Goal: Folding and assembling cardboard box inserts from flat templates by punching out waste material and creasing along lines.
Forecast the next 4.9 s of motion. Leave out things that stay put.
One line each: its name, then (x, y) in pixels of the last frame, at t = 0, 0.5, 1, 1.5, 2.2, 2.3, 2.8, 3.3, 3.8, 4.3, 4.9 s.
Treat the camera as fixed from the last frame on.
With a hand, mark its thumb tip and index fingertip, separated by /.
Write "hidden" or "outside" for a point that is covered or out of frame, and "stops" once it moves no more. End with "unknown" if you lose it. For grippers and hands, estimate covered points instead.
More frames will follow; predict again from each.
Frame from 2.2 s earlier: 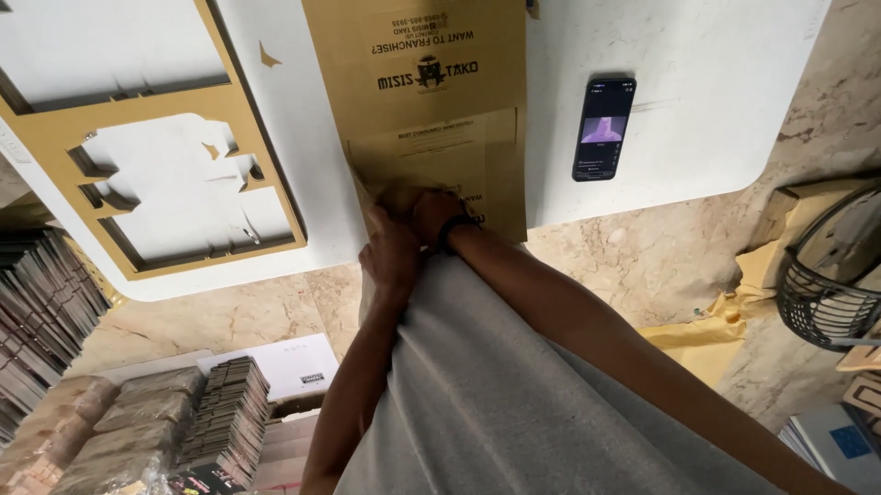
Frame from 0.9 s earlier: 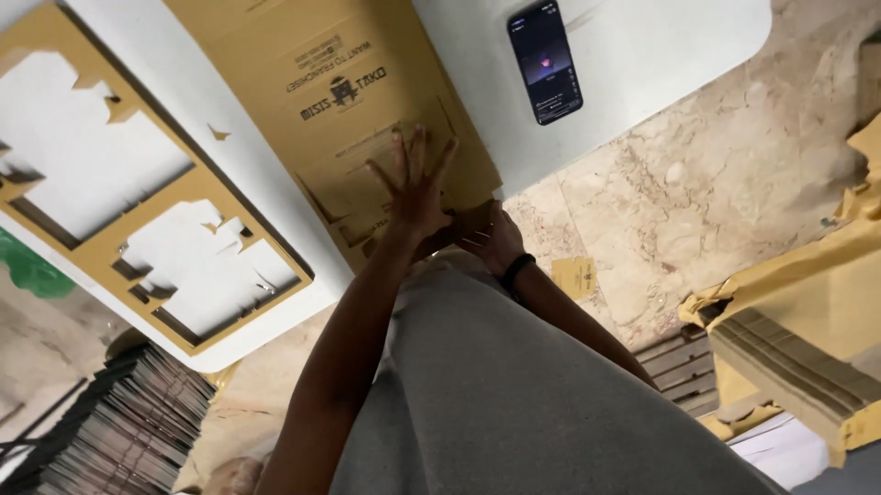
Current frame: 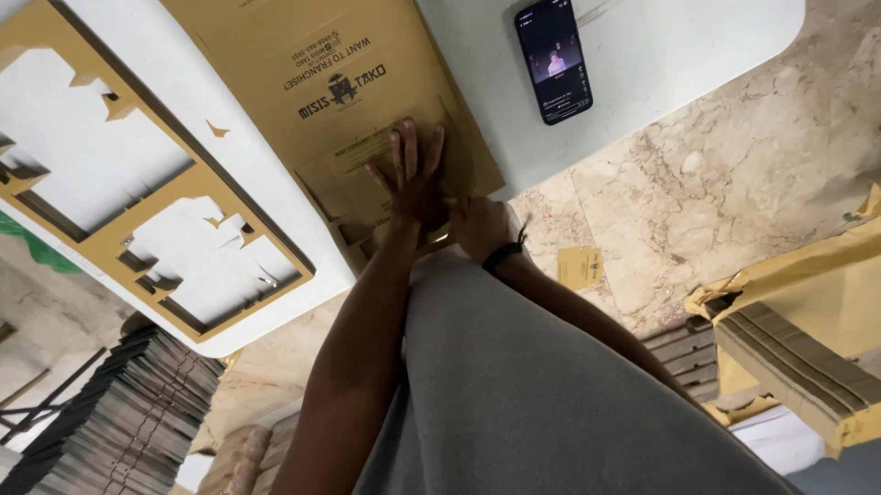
left hand: (458, 198)/(438, 127) (439, 191)/(440, 138) (462, 201)/(442, 134) (452, 137)/(370, 91) (457, 184)/(390, 120) (456, 185)/(389, 121) (448, 170)/(389, 118) (457, 177)/(392, 115) (456, 173)/(392, 116) (449, 176)/(397, 116) (433, 149)/(384, 118)
right hand: (454, 203)/(467, 221) (450, 205)/(479, 204) (451, 204)/(466, 179) (447, 164)/(477, 179) (443, 170)/(471, 176) (446, 167)/(469, 178) (456, 164)/(468, 179) (450, 167)/(476, 182) (448, 162)/(475, 180) (440, 172)/(464, 192) (448, 151)/(459, 171)

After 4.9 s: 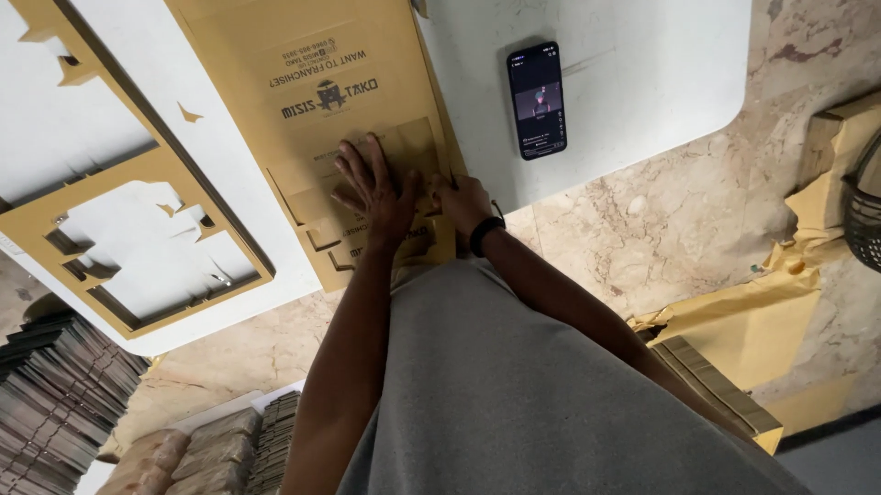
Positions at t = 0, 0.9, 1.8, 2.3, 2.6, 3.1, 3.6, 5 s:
left hand: (415, 172)/(370, 134) (418, 174)/(367, 135) (314, 230)/(305, 223) (314, 225)/(309, 234) (324, 222)/(312, 227) (314, 234)/(312, 247) (325, 222)/(325, 238) (323, 224)/(313, 235)
right hand: (429, 176)/(437, 195) (444, 170)/(444, 191) (435, 194)/(436, 176) (309, 222)/(335, 236) (305, 219)/(329, 233) (327, 247)/(352, 254) (342, 236)/(351, 244) (338, 234)/(349, 241)

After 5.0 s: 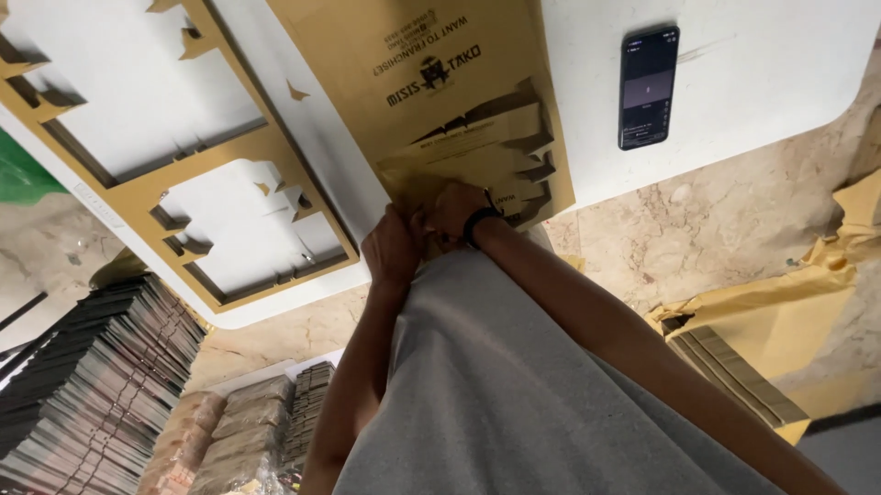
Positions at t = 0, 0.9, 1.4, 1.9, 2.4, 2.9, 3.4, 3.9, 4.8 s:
right hand: (426, 223)/(437, 230) (434, 213)/(439, 225) (432, 217)/(438, 224) (437, 216)/(440, 221) (431, 218)/(441, 219) (433, 216)/(437, 221) (428, 217)/(434, 223) (436, 227)/(440, 218) (522, 260)/(501, 251)

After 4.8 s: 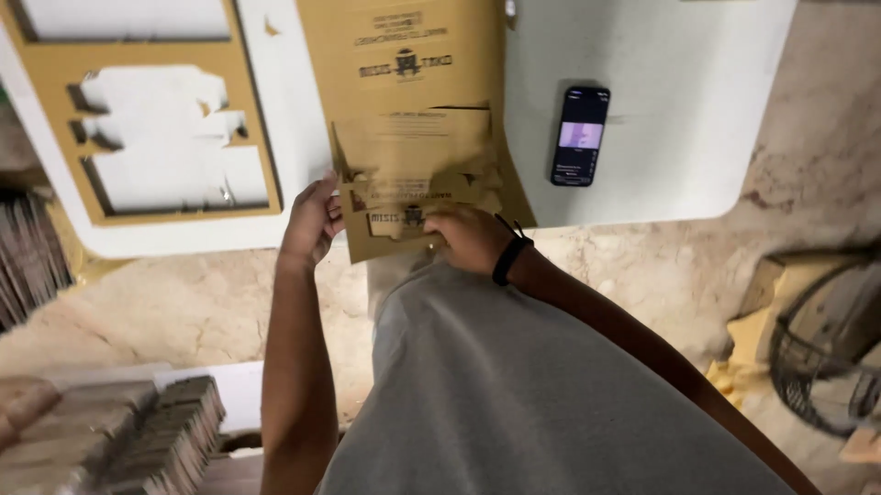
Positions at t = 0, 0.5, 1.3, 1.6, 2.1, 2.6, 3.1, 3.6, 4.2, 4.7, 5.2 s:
bunch of printed die-cut cardboard sheets: (407, 76) (412, 69) (425, 64) (417, 75) stops
bunch of flat printed box blanks: (416, 176) (413, 187) (311, 375) (365, 350) (542, 119) (627, 74) outside outside stops
left hand: (336, 173)/(338, 191) (392, 220)/(369, 224) (316, 403)/(329, 397) (328, 402)/(347, 394) (510, 236)/(506, 205) (599, 215)/(581, 194) (457, 213)/(447, 192) (565, 269)/(590, 249) (782, 406)/(798, 390) (547, 276)/(549, 270) (445, 246)/(443, 228)
right hand: (439, 242)/(422, 231) (439, 164)/(442, 155) (452, 264)/(433, 236) (462, 186)/(447, 159) (583, 281)/(543, 210) (647, 145)/(648, 175) outside (705, 43)/(688, 68) (623, 341)/(531, 355) (582, 224)/(561, 223) (550, 254)/(548, 239)

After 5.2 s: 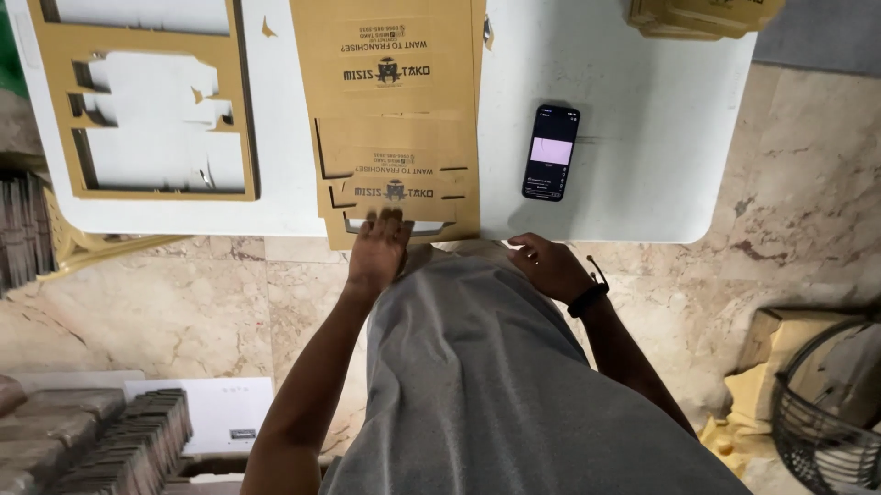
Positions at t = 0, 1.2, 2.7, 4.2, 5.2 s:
bunch of printed die-cut cardboard sheets: (388, 80) outside (390, 79) stops
right hand: (508, 256)/(510, 244) (354, 233)/(442, 170) (425, 196)/(434, 183) (430, 243)/(448, 188) (332, 106)/(339, 134)

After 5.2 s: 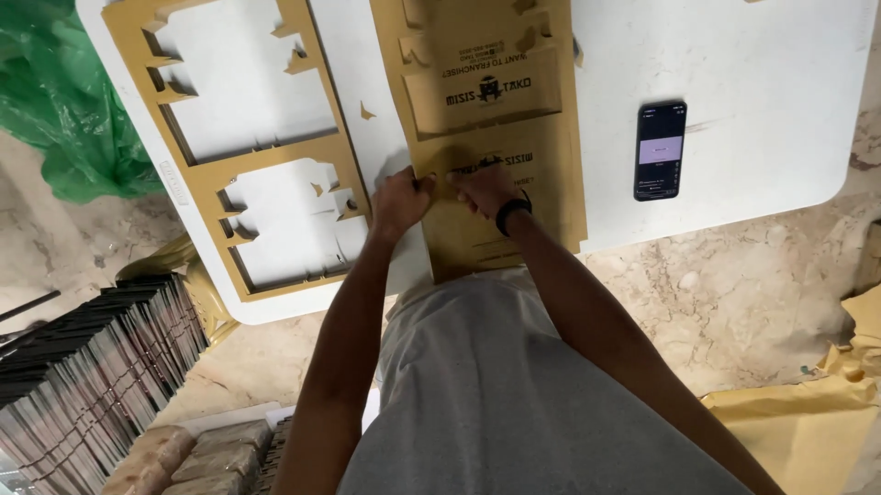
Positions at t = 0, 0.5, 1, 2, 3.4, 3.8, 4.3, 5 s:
left hand: (425, 174)/(420, 190) (432, 180)/(413, 195) (438, 166)/(419, 190) (439, 171)/(423, 190) (442, 151)/(440, 129) (447, 163)/(452, 157) (434, 154)/(414, 151) (421, 196)/(411, 197)
right hand: (450, 174)/(460, 198) (442, 175)/(455, 198) (441, 165)/(462, 195) (436, 165)/(461, 202) (460, 167)/(463, 187) (455, 166)/(459, 185) (459, 163)/(458, 182) (435, 195)/(461, 217)

